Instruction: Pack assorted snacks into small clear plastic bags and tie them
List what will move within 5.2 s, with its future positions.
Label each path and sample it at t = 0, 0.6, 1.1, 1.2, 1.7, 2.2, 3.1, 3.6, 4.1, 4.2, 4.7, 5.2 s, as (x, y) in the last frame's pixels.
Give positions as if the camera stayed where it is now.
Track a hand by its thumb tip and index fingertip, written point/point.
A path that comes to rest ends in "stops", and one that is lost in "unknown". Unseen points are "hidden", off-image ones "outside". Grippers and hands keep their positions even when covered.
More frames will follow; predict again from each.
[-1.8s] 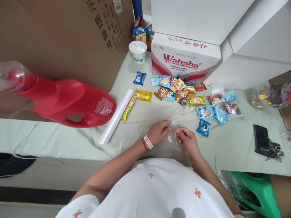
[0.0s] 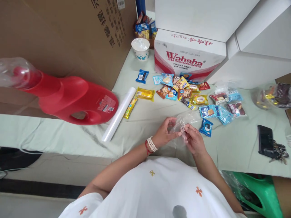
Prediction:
clear plastic wrap sheet: (182, 126) (178, 126) (179, 126) (180, 126) (178, 131) (170, 131) (167, 131) (169, 131) (171, 133) stops
left hand: (181, 132)/(176, 124) (167, 118)/(164, 121) (178, 141)/(176, 137) (183, 143)/(177, 137) (175, 131)/(177, 136) (141, 134)/(141, 128) unknown
right hand: (185, 127)/(185, 130) (182, 133)/(181, 135) (182, 135)/(181, 135) (181, 136)/(180, 136) (181, 136)/(181, 137) (191, 136)/(194, 126) (191, 124)/(191, 127) (181, 128)/(181, 118) (202, 106)/(198, 102) (193, 103)/(192, 99) (185, 103)/(183, 101) (135, 108)/(136, 109)

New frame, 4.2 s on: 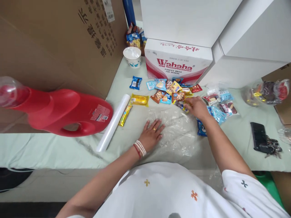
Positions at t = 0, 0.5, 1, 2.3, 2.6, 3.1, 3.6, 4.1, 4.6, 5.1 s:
light blue snack packet: hidden hidden hidden hidden (186, 79) (157, 134) stops
blue biscuit packet: (166, 99) (166, 99) (166, 99) (166, 99) (166, 99) (166, 99) (161, 99) (164, 127) (161, 134) (161, 134)
blue biscuit packet: hidden (176, 79) (176, 79) (176, 79) (176, 79) (176, 79) (176, 79) (176, 79) (176, 79) (168, 74)
long yellow snack bar: (126, 114) (126, 114) (125, 116) (182, 80) (192, 75) (167, 118) (169, 118) (171, 118) (184, 94) (184, 97)
yellow and blue snack bar: (181, 107) hidden hidden (183, 83) (194, 77) (172, 119) (174, 120) (176, 121) (179, 100) (179, 101)
left hand: (161, 134)/(165, 126) (154, 142)/(157, 132) (154, 143)/(157, 134) (153, 142)/(156, 133) (154, 142)/(157, 133) (153, 140)/(156, 129) (149, 139)/(151, 130) (149, 138)/(152, 129) (145, 139)/(148, 131) (145, 141)/(147, 132)
right hand: (186, 105)/(186, 102) (179, 106)/(177, 104) (130, 115)/(130, 116) (189, 87)/(188, 80) (194, 84)/(193, 80) (170, 122)/(171, 120) (165, 102)/(166, 94) (170, 125)/(172, 123) (180, 89)/(183, 87) (173, 76)/(172, 77)

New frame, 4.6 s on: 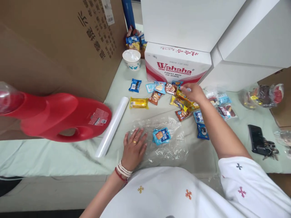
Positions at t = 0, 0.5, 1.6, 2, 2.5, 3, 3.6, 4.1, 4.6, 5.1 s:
clear plastic wrap sheet: (163, 142) (163, 142) (163, 142) (163, 142) (160, 141) (163, 136) (165, 138) (156, 141) (159, 142) (164, 139)
blue biscuit packet: (162, 136) (162, 136) (162, 136) (162, 136) (160, 140) (163, 135) (166, 138) (159, 141) (156, 143) hidden
blue biscuit packet: (178, 84) (168, 78) (164, 117) (162, 132) (163, 133) hidden hidden hidden hidden hidden
left hand: (145, 143)/(148, 134) (144, 144)/(147, 136) (142, 146)/(145, 139) (136, 163)/(144, 153) (139, 139)/(141, 139) (150, 141)/(158, 136) (161, 136)/(165, 134) (156, 132)/(149, 119) (140, 150)/(142, 146) (161, 144)/(160, 145)
right hand: (180, 92)/(182, 90) (173, 80)/(172, 80) (158, 134)/(153, 131) (170, 150)/(165, 142) (179, 135)/(179, 136) (162, 122)/(160, 118) (162, 124)/(161, 124) (161, 142)/(160, 142) (164, 151)/(159, 148) (166, 152)/(160, 150)

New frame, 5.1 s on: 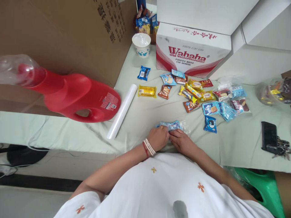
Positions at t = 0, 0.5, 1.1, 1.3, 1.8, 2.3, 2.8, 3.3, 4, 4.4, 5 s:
clear plastic wrap sheet: (172, 127) (174, 131) (170, 130) (168, 130) (163, 128) (159, 131) (171, 134) (237, 114) (235, 104) stops
white paper cup with blue pattern: (141, 45) (141, 45) (141, 45) (141, 45) (141, 45) (141, 45) (141, 45) (141, 45) (143, 44) (146, 53) (173, 118)
crumpled white plastic wad: (141, 40) (141, 40) (141, 40) (141, 40) (141, 40) (141, 40) (141, 40) (141, 40) (143, 38) (146, 51) (168, 119)
left hand: (167, 132)/(166, 133) (169, 131)/(169, 132) (165, 132)/(167, 125) (164, 132)/(167, 126) (164, 134)/(167, 133) (158, 128)/(157, 124) (175, 130)/(169, 131) (178, 127)/(175, 126) (147, 52)/(143, 46) (147, 68)/(147, 70) (165, 131)/(173, 127)
right hand: (172, 140)/(166, 137) (185, 130)/(184, 131) (180, 126)/(182, 121) (175, 129)/(173, 130) (167, 130)/(164, 129) (163, 134)/(158, 130) (165, 144)/(169, 129) (241, 115)/(241, 111) (247, 122)/(246, 115) (238, 122)/(246, 114) (172, 122)/(170, 109)

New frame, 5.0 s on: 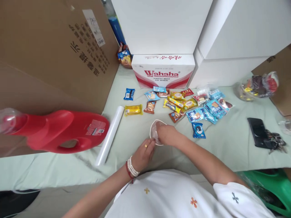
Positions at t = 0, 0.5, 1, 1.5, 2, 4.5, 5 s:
white paper cup with blue pattern: (158, 132) (158, 134) (162, 136) (237, 113) (271, 64) hidden hidden
crumpled white plastic wad: (156, 133) (177, 129) (200, 90) stops
translucent pink bowl: (126, 62) (126, 62) (126, 62) (126, 62) hidden (133, 98) (163, 94)
bunch of assorted snack packets: (125, 56) (125, 56) (125, 56) (125, 56) (125, 56) (125, 89) (163, 104)
left hand: (153, 147)/(160, 142) (151, 146)/(156, 139) (155, 149)/(160, 148) (180, 150)/(185, 140) (153, 147)/(153, 143) (126, 118)/(121, 119) (151, 108)/(151, 113)
right hand: (159, 136)/(157, 124) (180, 125)/(178, 119) (204, 84)/(213, 80) (230, 135)/(227, 134) (283, 59)/outside unknown

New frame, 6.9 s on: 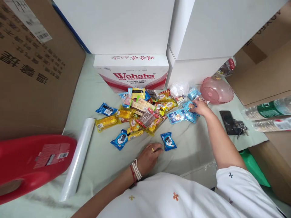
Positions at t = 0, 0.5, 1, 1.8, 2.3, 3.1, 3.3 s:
clear plastic wrap sheet: (191, 107) hidden hidden (207, 91) (207, 91) hidden hidden
wrapped light blue snack bundle: (191, 116) (191, 116) (191, 116) (227, 83) hidden hidden hidden
wrapped blue biscuit bundle: (176, 116) (176, 116) (176, 116) (176, 116) (176, 116) (212, 92) (212, 91)

